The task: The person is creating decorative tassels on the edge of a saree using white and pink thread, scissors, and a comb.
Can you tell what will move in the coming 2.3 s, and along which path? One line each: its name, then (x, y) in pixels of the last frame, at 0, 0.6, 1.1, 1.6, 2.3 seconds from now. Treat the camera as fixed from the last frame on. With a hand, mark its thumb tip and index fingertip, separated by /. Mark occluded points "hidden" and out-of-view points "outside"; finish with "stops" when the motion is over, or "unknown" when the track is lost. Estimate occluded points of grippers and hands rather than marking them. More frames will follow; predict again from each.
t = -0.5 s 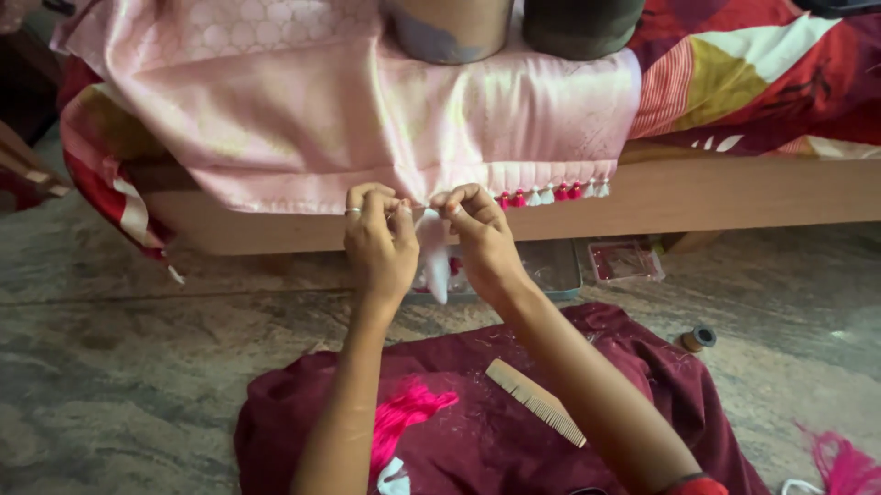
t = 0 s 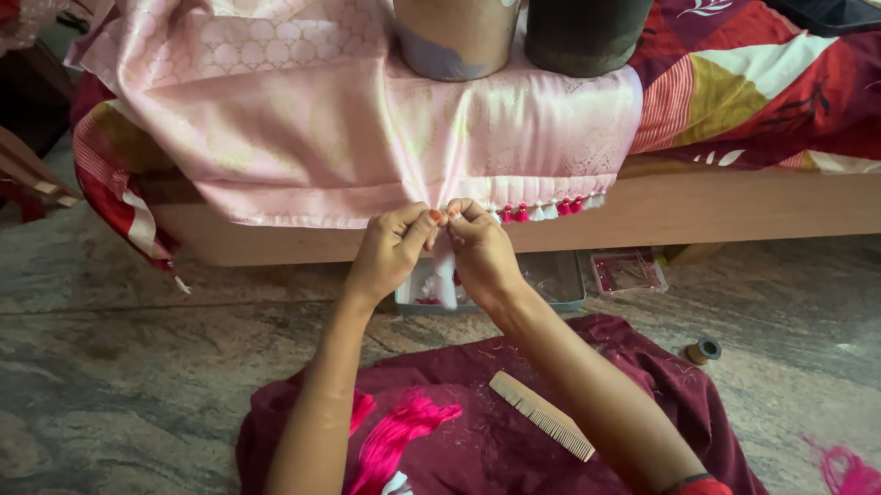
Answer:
left hand: (433, 214)/(438, 232) (429, 246)/(427, 243) (430, 251)/(431, 252) (429, 253)/(433, 254) (421, 250)/(424, 251)
right hand: (449, 213)/(449, 213) (447, 260)/(454, 252) (527, 477)/(543, 464) outside (572, 392)/(565, 367)

